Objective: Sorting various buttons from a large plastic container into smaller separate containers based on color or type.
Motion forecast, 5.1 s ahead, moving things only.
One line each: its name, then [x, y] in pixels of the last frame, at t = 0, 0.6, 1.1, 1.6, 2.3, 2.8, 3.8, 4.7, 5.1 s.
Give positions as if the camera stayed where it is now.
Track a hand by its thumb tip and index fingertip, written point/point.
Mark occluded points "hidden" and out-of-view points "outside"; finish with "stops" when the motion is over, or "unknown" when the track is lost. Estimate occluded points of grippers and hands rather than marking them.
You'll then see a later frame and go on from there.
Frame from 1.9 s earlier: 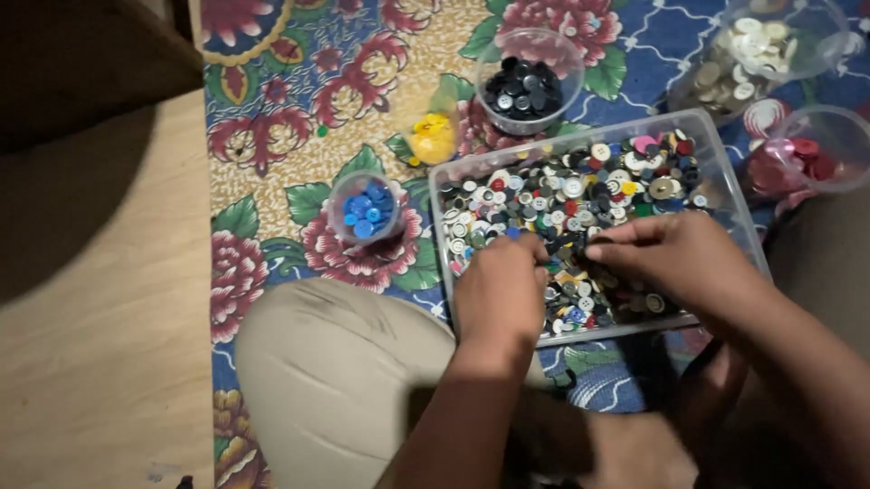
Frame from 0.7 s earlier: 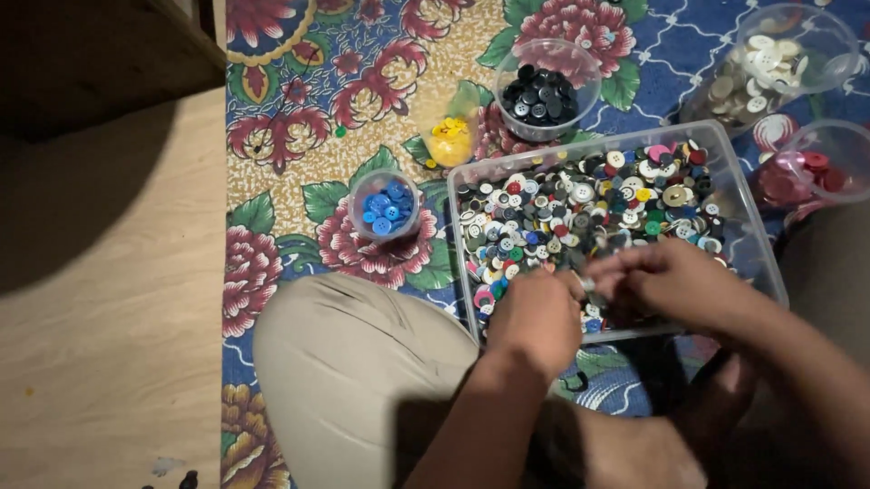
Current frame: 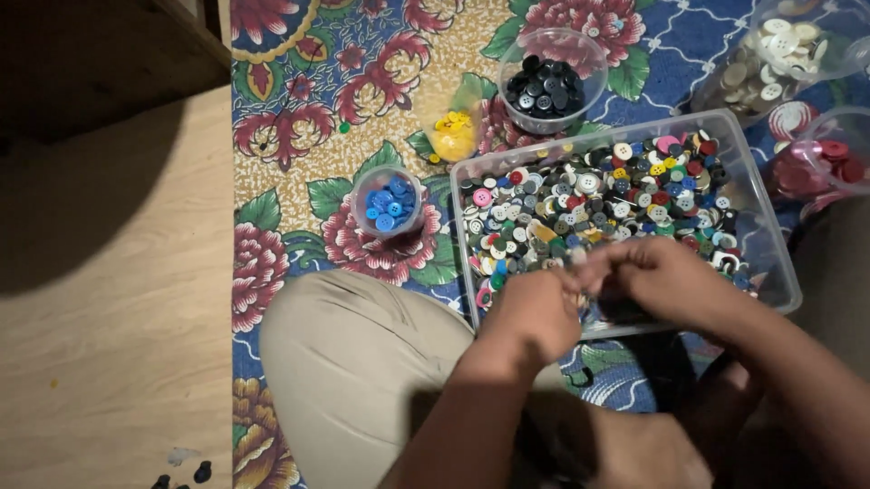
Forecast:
left hand: [559, 305]/[572, 296] [536, 301]/[546, 272] [555, 309]/[555, 275] [562, 296]/[564, 278] [567, 276]/[550, 278] [563, 284]/[556, 293] [560, 292]/[563, 285] [553, 303]/[559, 296] [541, 296]/[545, 287]
right hand: [626, 285]/[582, 283] [642, 282]/[636, 249] [633, 258]/[624, 230] [611, 285]/[602, 264] [612, 275]/[607, 263] [614, 285]/[606, 265] [619, 288]/[610, 268] [603, 309]/[608, 276] [642, 253]/[635, 242]

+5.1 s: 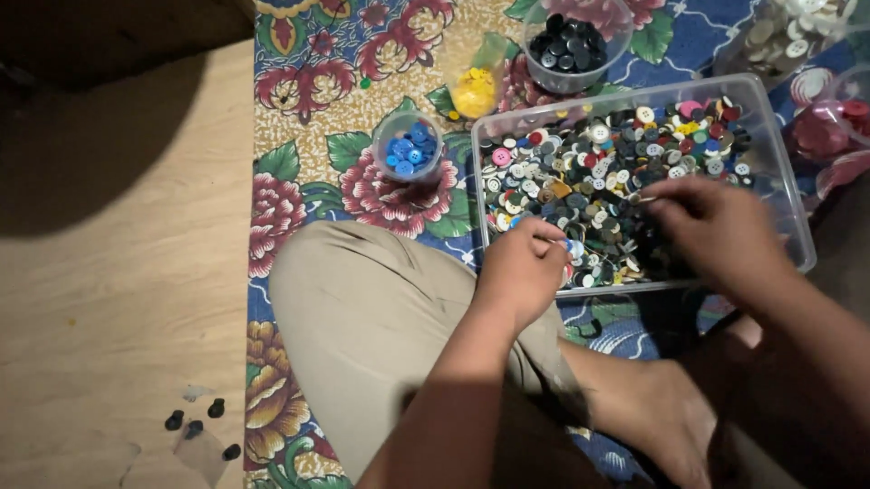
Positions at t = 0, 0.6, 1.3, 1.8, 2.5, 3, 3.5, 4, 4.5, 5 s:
small blue button: [561, 244] [562, 242] hidden hidden [580, 239] [574, 239] hidden hidden hidden hidden
left hand: [556, 250]/[560, 244] [558, 255]/[555, 239] [556, 257]/[559, 247] [556, 257]/[558, 245] [564, 254]/[569, 241] [568, 249]/[566, 235] [402, 145]/[375, 135] [586, 287]/[570, 233] [560, 267]/[539, 212] [559, 287]/[551, 227]
right hand: [661, 213]/[655, 202] [615, 241]/[614, 224] [718, 173]/[718, 158] [697, 179]/[702, 167] [595, 250]/[585, 234] [591, 245]/[575, 239] [598, 245]/[577, 232] [603, 244]/[600, 202] [732, 240]/[720, 216] [660, 236]/[665, 203]

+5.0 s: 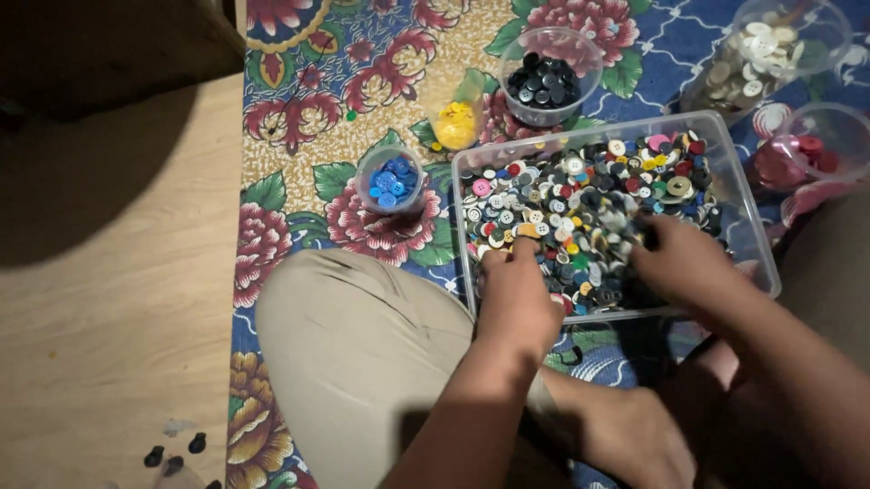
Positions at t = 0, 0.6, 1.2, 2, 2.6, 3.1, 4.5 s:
left hand: [544, 308]/[535, 250] [535, 284]/[529, 245] [537, 267]/[529, 223] [539, 284]/[533, 248] [513, 274]/[509, 247] [517, 279]/[517, 249] [533, 258]/[540, 256]
right hand: [639, 256]/[643, 225] [665, 244]/[651, 227] [643, 231]/[640, 225] [652, 231]/[646, 226] [547, 234]/[540, 212] [624, 202]/[635, 170] [599, 225]/[595, 213]

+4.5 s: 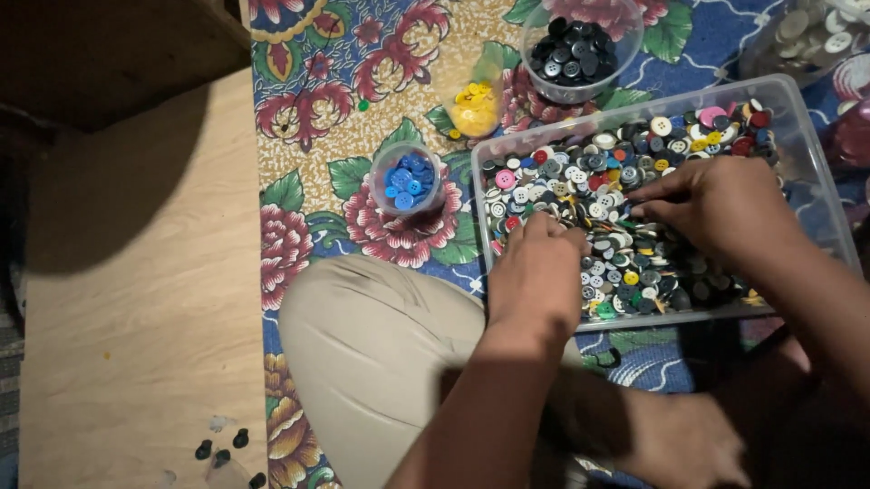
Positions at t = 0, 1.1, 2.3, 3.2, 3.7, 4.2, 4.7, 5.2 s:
small black button: hidden hidden [657, 207] [591, 258] [585, 259] [575, 259] stops
left hand: [571, 258]/[579, 254] [588, 259]/[588, 240] [639, 230]/[643, 218] [597, 260]/[584, 258] [585, 271]/[571, 263] [578, 271]/[566, 265] stops
right hand: [647, 213]/[643, 199] [658, 230]/[651, 206] [681, 213]/[652, 216] [728, 187]/[743, 148] [717, 232]/[677, 190] [612, 234]/[594, 210] [706, 231]/[691, 204] [729, 197]/[727, 168]

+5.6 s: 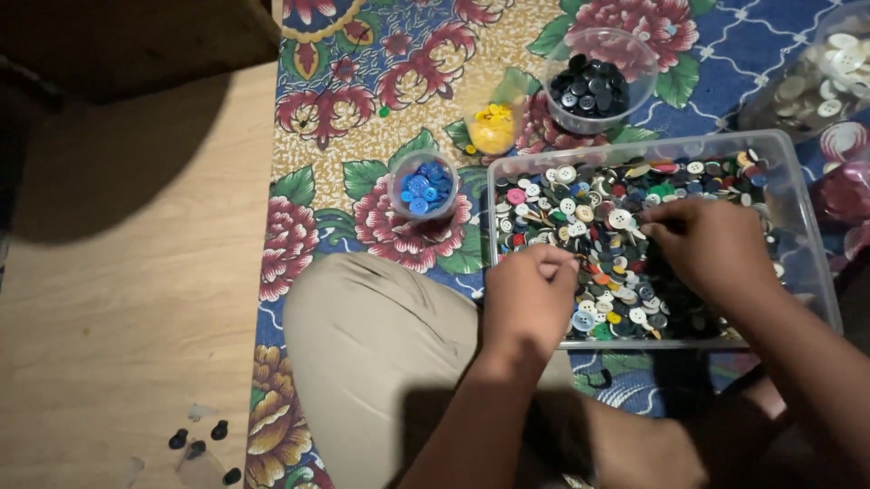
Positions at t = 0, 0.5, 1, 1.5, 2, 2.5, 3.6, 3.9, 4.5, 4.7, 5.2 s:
small white button: hidden hidden hidden hidden hidden hidden hidden hidden [703, 209] [724, 213] [842, 55]
left hand: [566, 270]/[573, 270] [623, 97]/[598, 81] [610, 291]/[613, 264] [594, 294]/[601, 276] [587, 310]/[599, 284] [629, 318]/[624, 326] [561, 316]/[554, 250] [572, 315]/[553, 254] [651, 302]/[654, 256] [626, 304]/[642, 278] [606, 297]/[624, 273]
right hand: [657, 234]/[658, 220] [685, 228]/[677, 219] [726, 225]/[731, 191] [720, 234]/[703, 208] [628, 248]/[627, 222] [691, 316]/[674, 317] [676, 261]/[688, 253] [610, 226]/[603, 213] [721, 228]/[725, 210] [738, 226]/[740, 209] outside/[867, 64]

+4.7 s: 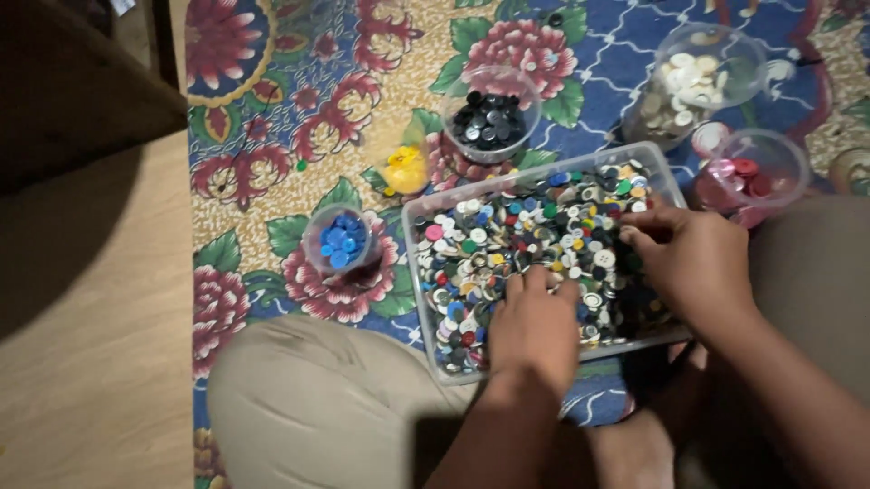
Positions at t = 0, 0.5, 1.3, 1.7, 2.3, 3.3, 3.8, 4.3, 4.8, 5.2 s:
small white button: [624, 228] [684, 84] hidden hidden hidden hidden hidden hidden hidden hidden
left hand: [555, 326]/[566, 298] [536, 322]/[550, 295] [519, 322]/[502, 280] [517, 337]/[486, 287] [532, 347]/[485, 285] [554, 243]/[536, 225] [501, 271]/[505, 250] [492, 318]/[513, 280] [504, 335]/[510, 312] [513, 339]/[507, 310]
right hand: [636, 239]/[636, 222] [723, 85]/[705, 90] [568, 273]/[579, 237] [610, 301]/[598, 275] [548, 345]/[593, 273] [622, 218]/[597, 224] [649, 260]/[624, 238] [600, 280]/[602, 255] [585, 308]/[581, 285] [559, 306]/[561, 296]

